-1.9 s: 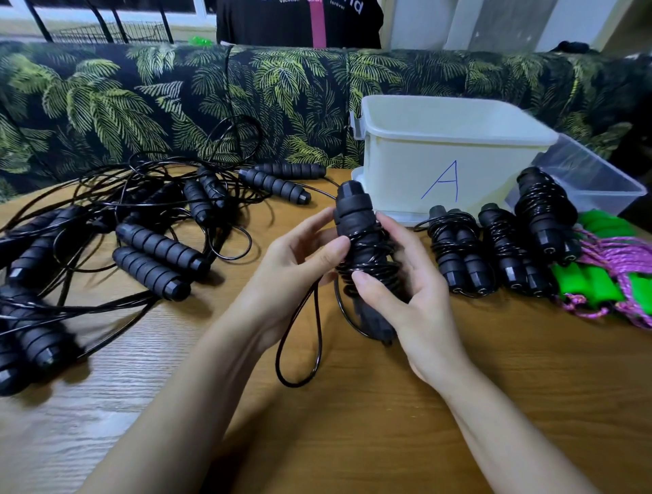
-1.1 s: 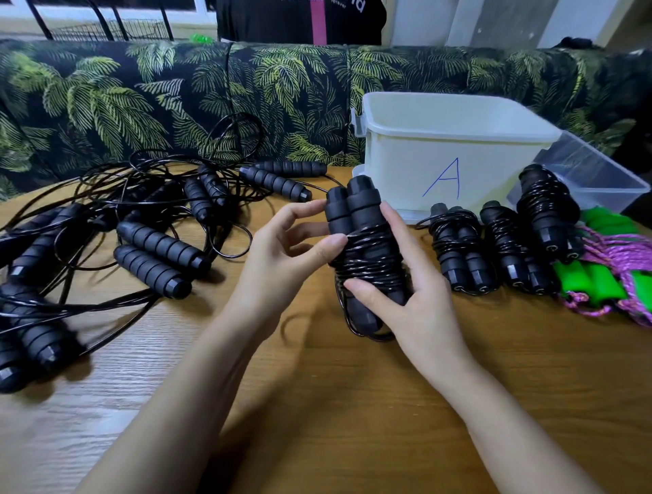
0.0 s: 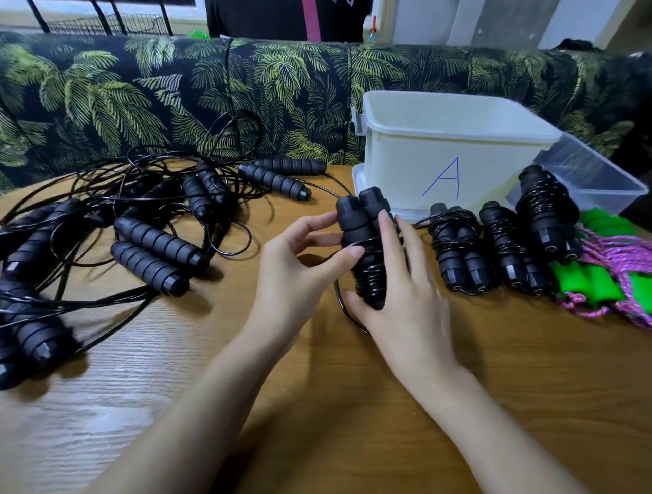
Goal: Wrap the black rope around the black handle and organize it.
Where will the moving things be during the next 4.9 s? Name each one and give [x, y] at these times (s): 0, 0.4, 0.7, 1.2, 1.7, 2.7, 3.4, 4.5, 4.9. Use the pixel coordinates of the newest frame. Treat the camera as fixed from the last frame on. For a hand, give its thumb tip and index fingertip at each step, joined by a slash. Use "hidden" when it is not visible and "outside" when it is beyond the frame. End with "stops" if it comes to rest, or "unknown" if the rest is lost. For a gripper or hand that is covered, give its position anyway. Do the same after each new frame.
black jump rope with foam handles: [371, 257] [368, 257] [358, 261] [361, 262] [363, 261] [348, 275] [369, 265] [397, 227] [482, 216]
left hand: [358, 252]/[342, 216] [347, 241]/[332, 198] [340, 239]/[339, 206] [345, 241]/[335, 206] [342, 234]/[335, 207] [313, 209]/[310, 246] [326, 211]/[326, 245] [329, 252]/[323, 221] [329, 261]/[322, 238]
right hand: [344, 293]/[384, 213] [343, 291]/[376, 209] [340, 291]/[364, 215] [337, 286]/[361, 211] [354, 276]/[371, 206] [331, 311]/[337, 235] [346, 290]/[376, 209] [383, 274]/[417, 195] [458, 224]/[518, 184]

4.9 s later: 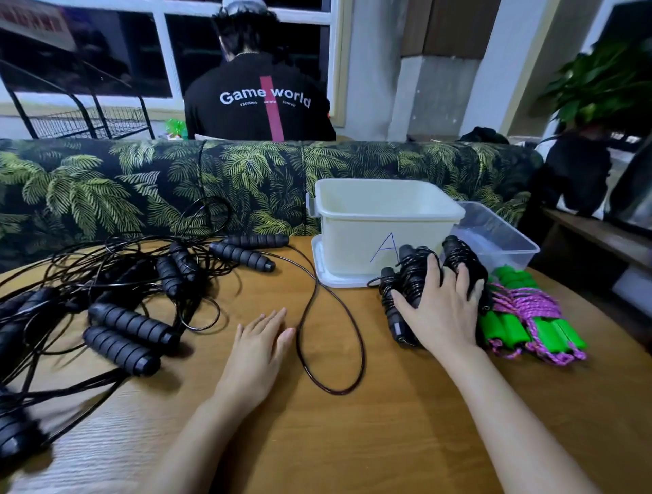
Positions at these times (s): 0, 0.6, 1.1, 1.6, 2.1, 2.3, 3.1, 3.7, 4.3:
black jump rope with foam handles: [250, 250] [250, 250] [250, 250] [255, 254] [262, 320] [251, 389] [259, 434] [256, 421] [250, 423]
left hand: [289, 329]/[284, 307] [278, 354]/[281, 341] [240, 271]/[240, 255] [236, 262]/[248, 256] [218, 333]/[262, 305] [182, 408]/[244, 380] [241, 493]/[269, 384] [230, 472]/[270, 383] [241, 463]/[253, 390]
right hand: [395, 288]/[437, 253] [364, 328]/[375, 285] [265, 277]/[258, 255] [274, 247]/[269, 235] [280, 322]/[289, 333] [267, 389]/[280, 380] [345, 391]/[307, 390] [332, 421]/[323, 405] [322, 418]/[321, 407]

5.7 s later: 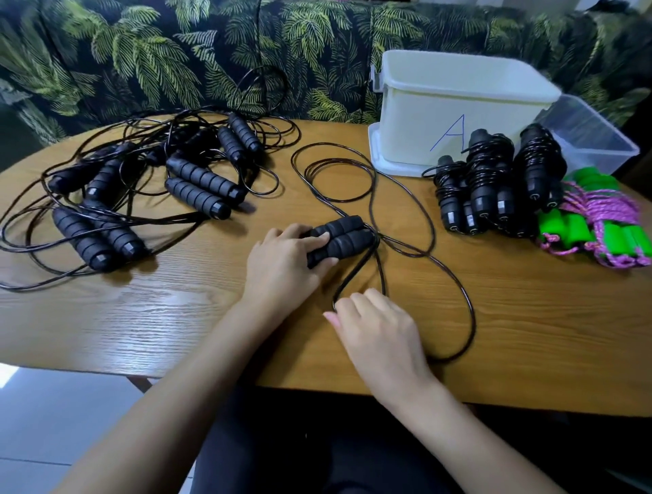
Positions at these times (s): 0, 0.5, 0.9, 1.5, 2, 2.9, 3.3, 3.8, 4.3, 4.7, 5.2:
black jump rope with foam handles: [330, 244] [332, 243] [335, 243] [349, 258] [322, 227] [349, 210] [318, 193] [298, 183] [330, 229] [293, 183] [311, 180]
left hand: [335, 256]/[325, 231] [333, 259]/[328, 228] [324, 265]/[325, 230] [340, 270]/[330, 221] [316, 253]/[279, 193] [368, 235]/[333, 196] [327, 214]/[295, 176] [305, 209]/[278, 165] [335, 261]/[301, 184] [320, 212]/[268, 174] [335, 199]/[289, 162]
right hand: [329, 308]/[346, 318] [337, 311]/[349, 317] [419, 295]/[427, 306] [395, 235]/[405, 250] [332, 237]/[330, 253] [353, 243]/[349, 250] [375, 249]/[380, 248] [378, 235]/[395, 255] [313, 178]/[325, 189] [344, 231]/[356, 247] [327, 251]/[339, 249]

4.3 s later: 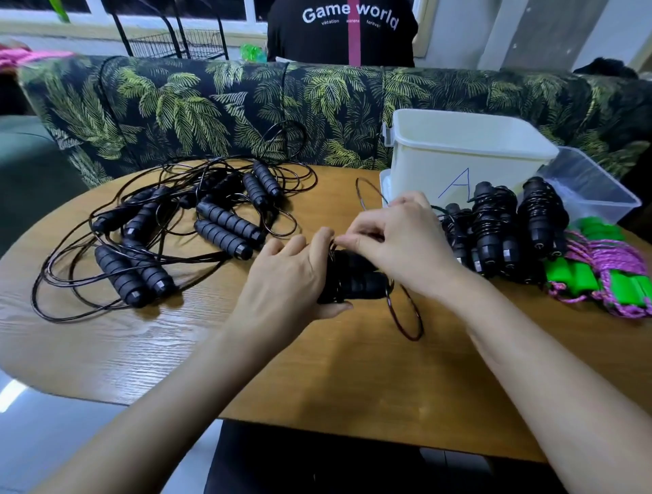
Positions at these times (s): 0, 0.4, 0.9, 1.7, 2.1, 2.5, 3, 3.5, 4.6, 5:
black jump rope with foam handles: [344, 276] [312, 234] [328, 231] [292, 216] [301, 231] [301, 220] [312, 207] [343, 272] [335, 230] [336, 245]
left hand: [349, 305]/[319, 234] [336, 260]/[289, 223] [350, 250]/[309, 214] [307, 239]/[273, 197] [311, 256]/[286, 208] [313, 248]/[286, 202] [324, 236]/[296, 185] [345, 296]/[330, 231] [355, 247]/[329, 233] [359, 261]/[320, 254]
right hand: [331, 232]/[340, 239] [357, 279]/[368, 293] [341, 295]/[352, 293] [393, 297]/[376, 257] [367, 306]/[385, 304] [362, 325]/[352, 279] [340, 265]/[338, 286] [364, 225]/[375, 246] [341, 261]/[343, 256] [351, 262]/[336, 205]

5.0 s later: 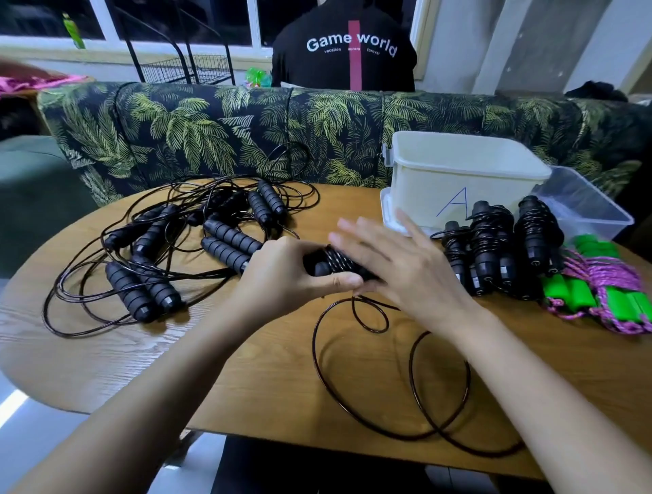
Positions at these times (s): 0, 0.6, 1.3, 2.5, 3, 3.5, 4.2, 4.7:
black jump rope with foam handles: [338, 263] [367, 227] [377, 239] [443, 240] [415, 264] [391, 250] [373, 264] [377, 257]
left hand: [361, 279]/[324, 271] [375, 262]/[370, 247] [375, 259]/[374, 252] [297, 214]/[322, 194] [400, 314]/[392, 282] [376, 255]/[372, 248] [367, 246]/[363, 238] [360, 249]/[357, 230]
right hand: [353, 279]/[339, 225] [371, 238]/[377, 215] [359, 283]/[365, 213] [427, 283]/[437, 218] [400, 305]/[411, 242] [373, 283]/[403, 216] [361, 280]/[382, 238] [380, 270]/[382, 238]

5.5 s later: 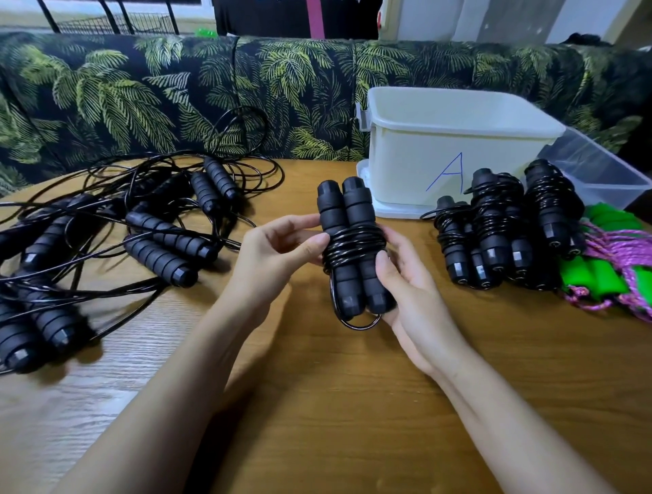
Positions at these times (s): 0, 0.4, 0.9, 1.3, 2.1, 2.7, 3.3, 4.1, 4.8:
black jump rope with foam handles: [354, 247] [352, 253] [363, 257] [365, 248] [357, 247] [354, 249] [370, 248] [356, 256] [357, 259]
left hand: [327, 239]/[325, 218] [338, 243]/[326, 227] [353, 259]/[337, 235] [342, 250]/[334, 226] [342, 247]/[331, 213] [345, 249]/[328, 215] [351, 268]/[349, 216] [336, 245]/[342, 220] [351, 251]/[334, 218]
right hand: [375, 253]/[369, 224] [375, 262]/[370, 218] [345, 290]/[380, 224] [344, 281]/[378, 218] [345, 270]/[371, 213] [368, 263]/[374, 212] [346, 291]/[389, 214] [339, 286]/[369, 215] [335, 287]/[372, 217]

